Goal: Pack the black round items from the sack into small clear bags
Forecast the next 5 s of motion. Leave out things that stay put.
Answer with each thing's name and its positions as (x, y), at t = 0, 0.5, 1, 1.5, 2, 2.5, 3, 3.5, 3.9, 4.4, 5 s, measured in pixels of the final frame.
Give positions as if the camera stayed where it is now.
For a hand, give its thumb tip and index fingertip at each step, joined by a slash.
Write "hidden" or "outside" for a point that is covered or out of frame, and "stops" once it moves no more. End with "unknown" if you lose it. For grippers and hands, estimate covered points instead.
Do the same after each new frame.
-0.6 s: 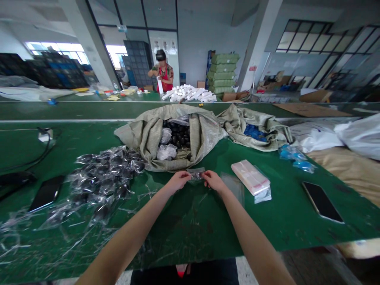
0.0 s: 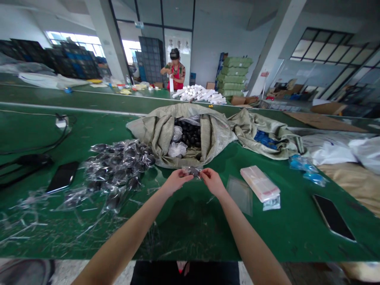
black round item sealed in a clear bag: (192, 173) (173, 180) (119, 160) hidden hidden hidden hidden hidden hidden hidden hidden
black round item: hidden hidden hidden hidden (195, 130) (190, 172) stops
small clear plastic bag: hidden hidden hidden hidden hidden (235, 186) (232, 184) (222, 167) (221, 167) (220, 167) (189, 167)
crumpled white plastic bag: (177, 149) (177, 149) (177, 149) (177, 149) (177, 149) (177, 149) (175, 147) (179, 149) (178, 146) (178, 141) (178, 141)
left hand: (193, 175)/(189, 176) (167, 180)/(165, 182) (126, 155)/(126, 153) (196, 142)/(193, 140) (201, 134)/(196, 131) (195, 175)/(192, 171) (177, 148)/(176, 147) (187, 138)/(185, 142) unknown
right hand: (200, 173)/(200, 174) (183, 180)/(184, 181) (199, 173)/(198, 175) (210, 172)/(211, 175) (220, 173)/(223, 173) (229, 186)/(233, 190) (229, 176)/(229, 180) (223, 169)/(221, 169) (222, 169)/(220, 169) (220, 170)/(217, 169) (199, 163)/(196, 169)

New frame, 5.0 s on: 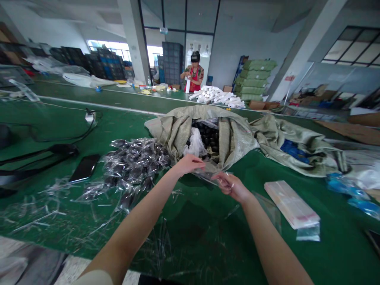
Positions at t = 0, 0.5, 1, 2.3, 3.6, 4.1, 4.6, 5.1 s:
small clear plastic bag: (208, 174) (202, 161) (204, 160) (209, 162) stops
left hand: (206, 164)/(204, 168) (205, 157)/(208, 159) (207, 160)/(206, 157) (206, 159)/(205, 162) stops
right hand: (221, 171)/(216, 177) (206, 156)/(206, 155) (209, 156)/(205, 156) (213, 160)/(213, 160) (214, 160)/(214, 159) stops

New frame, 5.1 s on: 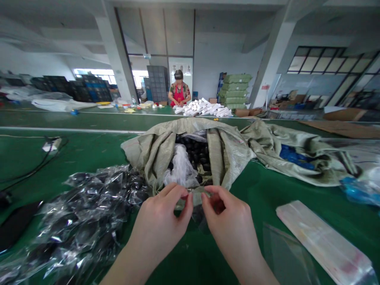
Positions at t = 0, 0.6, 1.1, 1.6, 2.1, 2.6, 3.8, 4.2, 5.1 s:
black round item: (201, 214) (201, 214) (201, 214) (201, 214) (201, 214) (208, 209) (206, 222) (203, 229) (205, 224)
small clear plastic bag: (197, 199) (198, 194) (195, 191) (196, 208) (201, 198) (196, 210) stops
left hand: (188, 195)/(187, 201) (184, 193)/(183, 199) (180, 189)/(182, 190) (181, 201)/(200, 199) (184, 202)/(194, 200) (186, 206)/(192, 204) (191, 210)/(194, 209) (192, 213)/(197, 206) (192, 205)/(196, 203)
right hand: (206, 194)/(203, 191) (211, 193)/(208, 188) (205, 195)/(201, 191) (204, 201)/(198, 199) (207, 187)/(208, 196) (207, 208)/(210, 203) (211, 229)/(203, 210) (212, 236)/(200, 221) (211, 229)/(203, 216)

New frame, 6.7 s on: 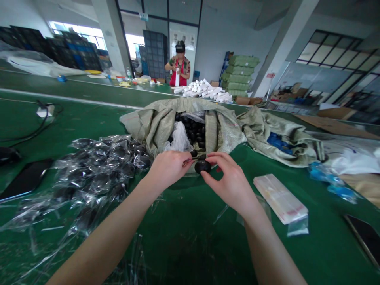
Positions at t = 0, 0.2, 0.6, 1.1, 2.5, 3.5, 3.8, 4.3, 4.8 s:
black round item: (203, 167) (206, 162) (203, 165) (201, 165) (219, 168) (228, 167) (221, 168) (212, 165) (210, 170)
small clear plastic bag: (193, 166) (194, 166) (193, 167) (191, 167) (204, 169) (211, 168) (208, 173) (200, 181) (198, 183)
left hand: (191, 161)/(188, 162) (191, 161)/(189, 161) (191, 163)/(189, 162) (191, 162)/(187, 164) (198, 167)/(203, 165) (200, 173)/(205, 172) (195, 174)/(199, 174) (196, 178)/(202, 178) (197, 178)/(201, 180)
right hand: (207, 170)/(205, 163) (211, 165)/(211, 159) (207, 167)/(207, 162) (206, 168)/(207, 163) (213, 162)/(213, 168) (221, 159)/(221, 167) (222, 161)/(220, 167) (216, 163)/(214, 158) (212, 171)/(208, 164)

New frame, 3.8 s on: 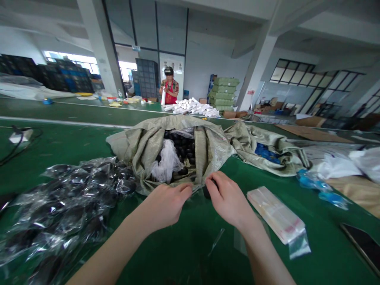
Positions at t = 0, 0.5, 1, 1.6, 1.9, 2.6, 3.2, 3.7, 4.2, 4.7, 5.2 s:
black round item: (208, 189) (200, 185) (199, 190) (202, 201) (200, 200) (198, 194) (200, 193) (197, 196) (196, 198) (195, 205) (190, 217)
small clear plastic bag: (197, 196) (189, 204) (187, 208) (189, 220) (189, 221) (185, 213) (189, 209) (191, 200) (195, 196) (194, 198) (190, 208)
left hand: (182, 198)/(188, 197) (185, 202)/(191, 200) (186, 201)/(190, 203) (188, 210)/(188, 216) (188, 210)/(188, 216) (189, 203)/(191, 206) (190, 198)/(191, 200) (191, 197)/(192, 199) (189, 195)/(190, 196) (191, 198)/(192, 200) (189, 196)/(184, 190)
right hand: (209, 181)/(208, 188) (204, 184)/(202, 177) (201, 191)/(197, 183) (205, 195)/(195, 194) (202, 193)/(196, 195) (199, 191)/(195, 189) (197, 191)/(194, 188) (202, 186)/(198, 184) (206, 186)/(196, 177) (205, 188)/(195, 179) (202, 189)/(193, 182)

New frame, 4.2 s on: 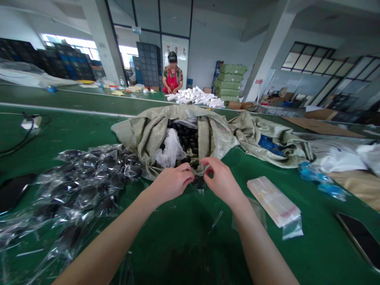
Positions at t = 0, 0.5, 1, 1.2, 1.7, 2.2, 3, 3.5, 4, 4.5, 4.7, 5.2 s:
black round item: (198, 183) (197, 188) (193, 199) (193, 196) (192, 195) (191, 195) (195, 198) (197, 198) (197, 198) (198, 195) stops
small clear plastic bag: (198, 180) (196, 182) (193, 191) (192, 189) (192, 189) (192, 191) (196, 195) (198, 195) (199, 194) (199, 191) (200, 189) (198, 188)
left hand: (191, 180)/(192, 181) (193, 183)/(194, 185) (191, 182)/(187, 176) (191, 176)/(189, 177) (190, 173)/(188, 177) (187, 173)/(185, 180) (206, 183)/(202, 182) (206, 182)/(201, 180) (202, 173)/(201, 173) (170, 158)/(164, 164) (183, 176)/(181, 175) (192, 183)/(191, 185)
right hand: (208, 173)/(199, 164) (207, 174)/(197, 165) (204, 175)/(196, 169) (204, 175)/(196, 169) (202, 177)/(202, 180) (204, 181)/(203, 180) (209, 184)/(204, 184) (207, 185)/(202, 184) (208, 185)/(205, 186) (212, 180)/(210, 181) (213, 179)/(211, 180) (209, 182)/(209, 178)

